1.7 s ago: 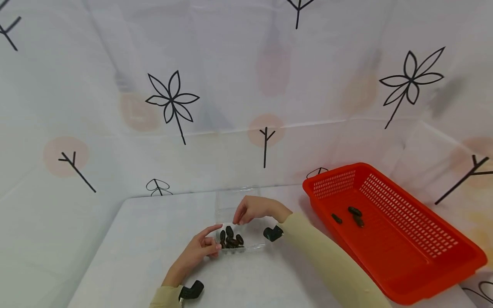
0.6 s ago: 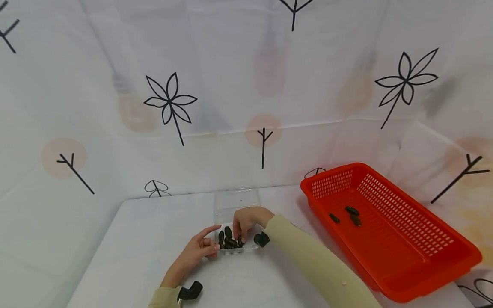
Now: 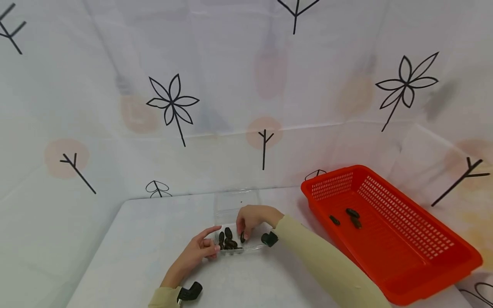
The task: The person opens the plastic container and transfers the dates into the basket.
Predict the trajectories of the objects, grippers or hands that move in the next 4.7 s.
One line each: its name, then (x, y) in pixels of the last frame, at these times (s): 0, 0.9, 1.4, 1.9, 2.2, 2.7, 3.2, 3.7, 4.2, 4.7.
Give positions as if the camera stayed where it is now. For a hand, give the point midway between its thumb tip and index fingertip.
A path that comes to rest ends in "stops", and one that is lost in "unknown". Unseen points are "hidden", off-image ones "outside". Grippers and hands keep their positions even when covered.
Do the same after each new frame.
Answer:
dark brown date: (243, 237) (273, 213) (326, 200) (351, 205) (356, 211) (366, 219) (364, 223) stops
right hand: (250, 238) (280, 213) (334, 200) (358, 204) (364, 212) (374, 218) (374, 216) (360, 201) (328, 200) (296, 207)

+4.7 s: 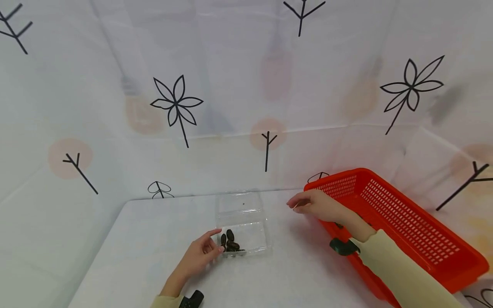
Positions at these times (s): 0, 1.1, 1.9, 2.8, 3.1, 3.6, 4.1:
dark brown date: (233, 246) (233, 246) (233, 246) (237, 247) (237, 246) (243, 239) (261, 213)
right hand: (299, 209) (250, 227) (242, 246) (245, 250) (245, 249) (248, 239) (267, 213)

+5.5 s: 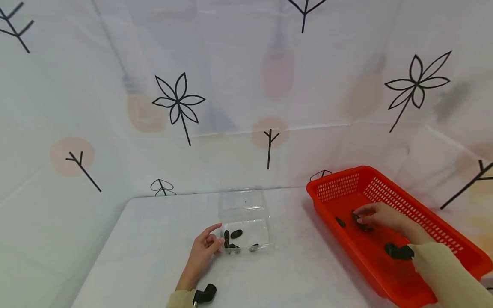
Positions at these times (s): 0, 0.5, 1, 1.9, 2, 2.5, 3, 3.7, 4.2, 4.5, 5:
dark brown date: (355, 217) (351, 228) stops
right hand: (364, 219) (366, 219) (359, 210) (317, 201) (309, 202) (272, 216) (258, 231) (259, 247) (258, 247) (258, 247) (257, 243)

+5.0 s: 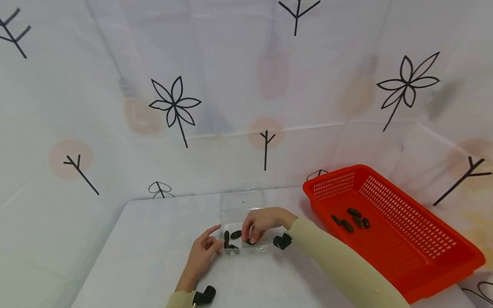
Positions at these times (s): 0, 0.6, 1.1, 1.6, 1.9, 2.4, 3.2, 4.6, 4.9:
dark brown date: (250, 241) (273, 223) (307, 210) (345, 208) (358, 206) (363, 209) (369, 222) stops
right hand: (255, 243) (277, 223) (314, 211) (352, 208) (364, 205) (371, 208) (370, 198) (274, 210) (258, 219)

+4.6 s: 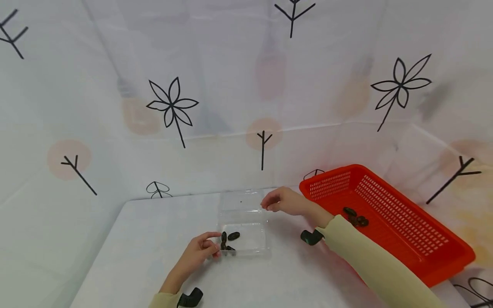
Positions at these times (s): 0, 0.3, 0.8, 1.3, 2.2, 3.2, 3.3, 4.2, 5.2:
dark brown date: (233, 236) (233, 236) (233, 236) (235, 247) (240, 250) (240, 237) (242, 234) (283, 204) (340, 207)
right hand: (271, 209) (255, 218) (242, 233) (243, 247) (247, 253) (245, 239) (246, 235) (287, 204) (346, 206)

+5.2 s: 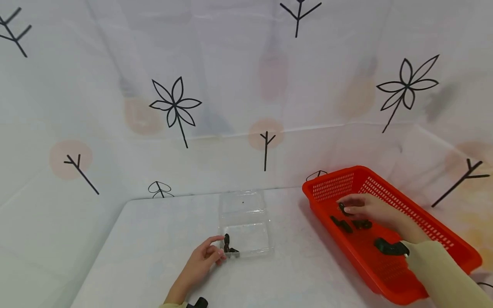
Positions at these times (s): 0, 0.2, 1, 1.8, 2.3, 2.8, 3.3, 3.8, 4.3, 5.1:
dark brown date: (344, 209) (348, 211) (355, 221) stops
dark brown date: (234, 252) (234, 252) (234, 252) (234, 252) (234, 252) (234, 252) (234, 252) (234, 252) (236, 249) (239, 240)
right hand: (349, 208) (354, 210) (364, 222) (345, 205) (312, 205) (275, 218) (251, 228) (244, 244) (242, 249) (246, 243)

